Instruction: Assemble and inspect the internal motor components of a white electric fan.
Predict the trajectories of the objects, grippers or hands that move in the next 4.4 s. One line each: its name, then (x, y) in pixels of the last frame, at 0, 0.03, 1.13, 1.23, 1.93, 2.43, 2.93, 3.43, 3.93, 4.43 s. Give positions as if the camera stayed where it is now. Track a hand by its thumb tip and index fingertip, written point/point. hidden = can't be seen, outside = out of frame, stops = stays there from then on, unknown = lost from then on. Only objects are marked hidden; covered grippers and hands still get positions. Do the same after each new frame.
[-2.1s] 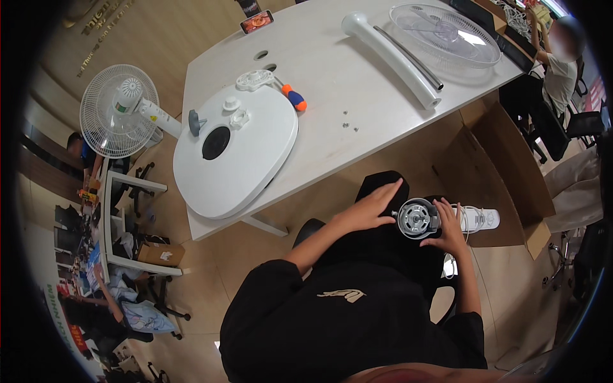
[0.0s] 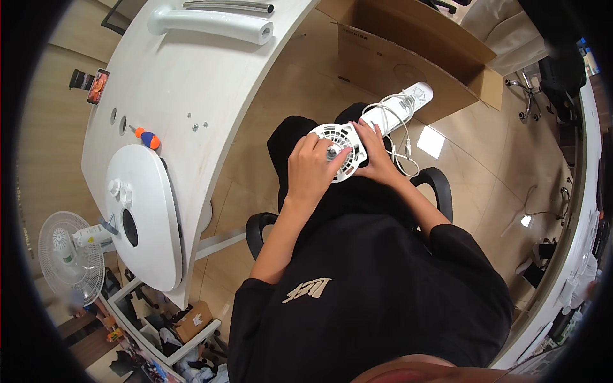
left hand: (346, 152)/(330, 146) (347, 150)/(331, 144) (352, 173)/(326, 127) (349, 172)/(324, 126) (349, 167)/(319, 119) (343, 169)/(313, 120) (341, 172)/(313, 122) stops
right hand: (347, 174)/(352, 125) (347, 174)/(352, 124) (359, 162)/(357, 133) (357, 161)/(356, 134) (361, 129)/(354, 119) (340, 129)/(340, 116) (336, 126)/(333, 118) stops

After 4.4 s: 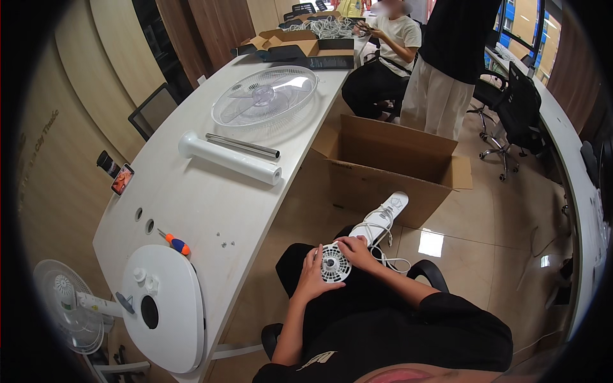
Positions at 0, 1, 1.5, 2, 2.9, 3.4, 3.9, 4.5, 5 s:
left hand: (343, 286)/(319, 246) (344, 288)/(319, 245) (345, 285)/(320, 245) (347, 283)/(318, 246) (344, 285)/(321, 244) (349, 283)/(319, 248) (344, 286)/(322, 247) (331, 285)/(330, 240) (327, 283)/(328, 242)
right hand: (338, 245)/(335, 243) (337, 245)/(333, 244) (338, 245)/(333, 246) (336, 244)/(332, 245) (336, 244)/(333, 245) (335, 247)/(333, 245) (334, 251)/(330, 240) (302, 357)/(266, 346) (296, 352)/(266, 339)

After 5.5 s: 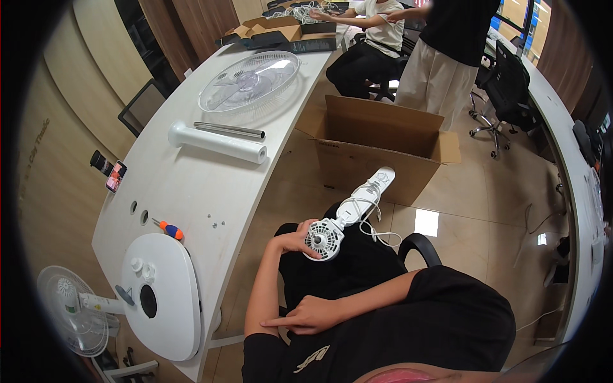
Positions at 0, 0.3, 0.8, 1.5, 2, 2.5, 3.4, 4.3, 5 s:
left hand: (318, 260)/(316, 219) (326, 260)/(311, 215) (338, 261)/(310, 224) (342, 260)/(308, 225) (342, 259)/(305, 229) (340, 261)/(304, 230) (341, 259)/(306, 228) (340, 258)/(310, 233) (339, 260)/(304, 230)
right hand: (293, 328)/(262, 321) (308, 285)/(295, 279) (333, 225)/(327, 220) (335, 221)/(329, 219) (332, 222)/(327, 220) (334, 224)/(329, 221) (326, 210)/(322, 204) (231, 223)/(231, 222) (350, 202)/(350, 201)

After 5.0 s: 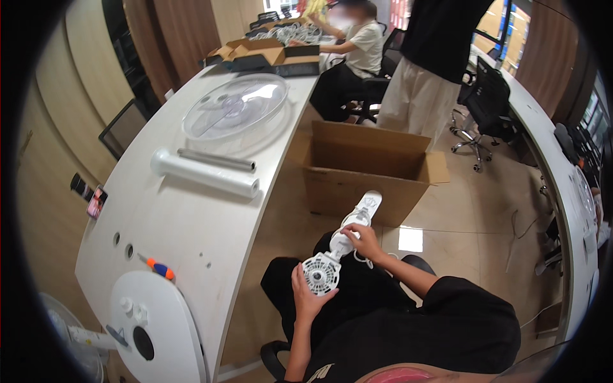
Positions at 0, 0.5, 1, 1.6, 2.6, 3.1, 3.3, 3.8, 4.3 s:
left hand: (336, 290)/(299, 264) (336, 291)/(297, 265) (340, 293)/(301, 264) (343, 292)/(303, 265) (341, 290)/(304, 263) (343, 289)/(313, 268) (346, 286)/(318, 264) (339, 290)/(310, 269) (339, 288)/(314, 268)
right hand: (343, 232)/(343, 231) (336, 230)/(334, 230) (341, 229)/(339, 231) (324, 267)/(321, 262) (319, 261)/(313, 256) (343, 231)/(343, 228) (342, 226)/(338, 220) (174, 268)/(174, 260) (157, 281)/(162, 265)

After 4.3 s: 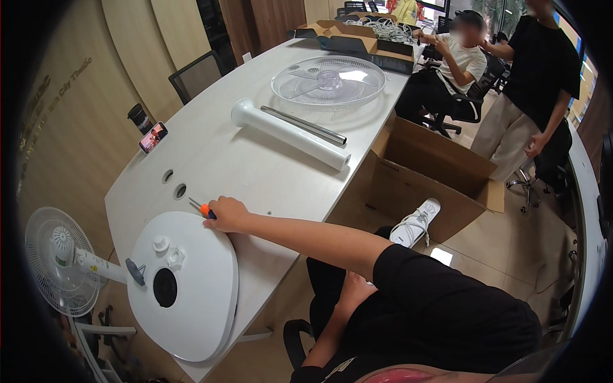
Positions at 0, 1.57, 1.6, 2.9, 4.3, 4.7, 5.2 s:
orange and blue screwdriver: (210, 213) (404, 233) (404, 233) (402, 237) (392, 237) stops
left hand: (386, 281)/(369, 257) (384, 273)/(366, 257) (384, 273)/(366, 256) (367, 265)/(365, 254) (366, 263)/(363, 256) (372, 270)/(364, 256) (373, 270)/(364, 258)
right hand: (204, 226)/(214, 212) (406, 232)/(412, 221) (405, 232)/(410, 222) (401, 238)/(407, 227) (388, 247)/(389, 228) stops

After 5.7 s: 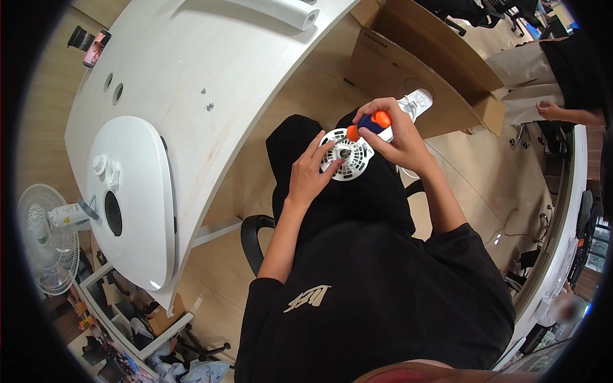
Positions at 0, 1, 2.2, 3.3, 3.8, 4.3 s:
orange and blue screwdriver: (366, 126) (360, 118) (347, 116) stops
left hand: (341, 160)/(332, 142) (342, 159)/(332, 142) (339, 159)/(329, 142) (338, 160)/(327, 143) (354, 186)/(353, 178) outside
right hand: (361, 134)/(367, 111) (341, 130)/(359, 102) (345, 129)/(342, 98) (351, 119)/(343, 99) (345, 128)/(344, 106) (345, 127)/(347, 106)

